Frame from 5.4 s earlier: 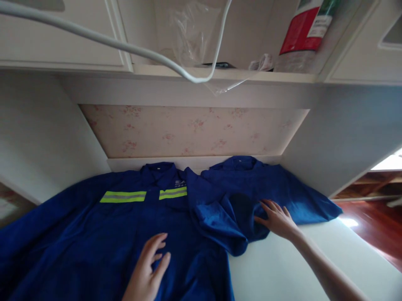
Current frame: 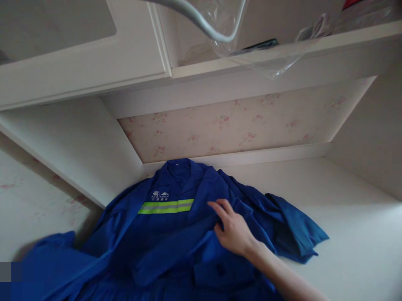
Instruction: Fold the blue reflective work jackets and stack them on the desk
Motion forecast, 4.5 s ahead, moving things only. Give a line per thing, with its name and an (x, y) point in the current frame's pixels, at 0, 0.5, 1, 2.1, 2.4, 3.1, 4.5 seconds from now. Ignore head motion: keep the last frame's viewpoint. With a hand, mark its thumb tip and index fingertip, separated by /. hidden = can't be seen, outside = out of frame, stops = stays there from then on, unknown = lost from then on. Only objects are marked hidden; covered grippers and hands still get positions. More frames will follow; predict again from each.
blue reflective work jacket with white chest logo: (173, 238) (183, 233) (192, 224) (181, 231) stops
right hand: (218, 227)/(208, 204) (242, 207)/(236, 207) unknown

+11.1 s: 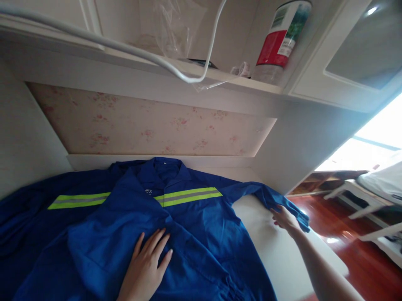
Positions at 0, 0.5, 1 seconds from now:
blue reflective work jacket with white chest logo: (176, 234) (171, 239) (168, 241)
left hand: (169, 253)/(172, 235) (168, 252)/(170, 235) (139, 233)/(146, 227)
right hand: (268, 210)/(274, 206) (293, 201)/(294, 197) (252, 214)/(239, 210)

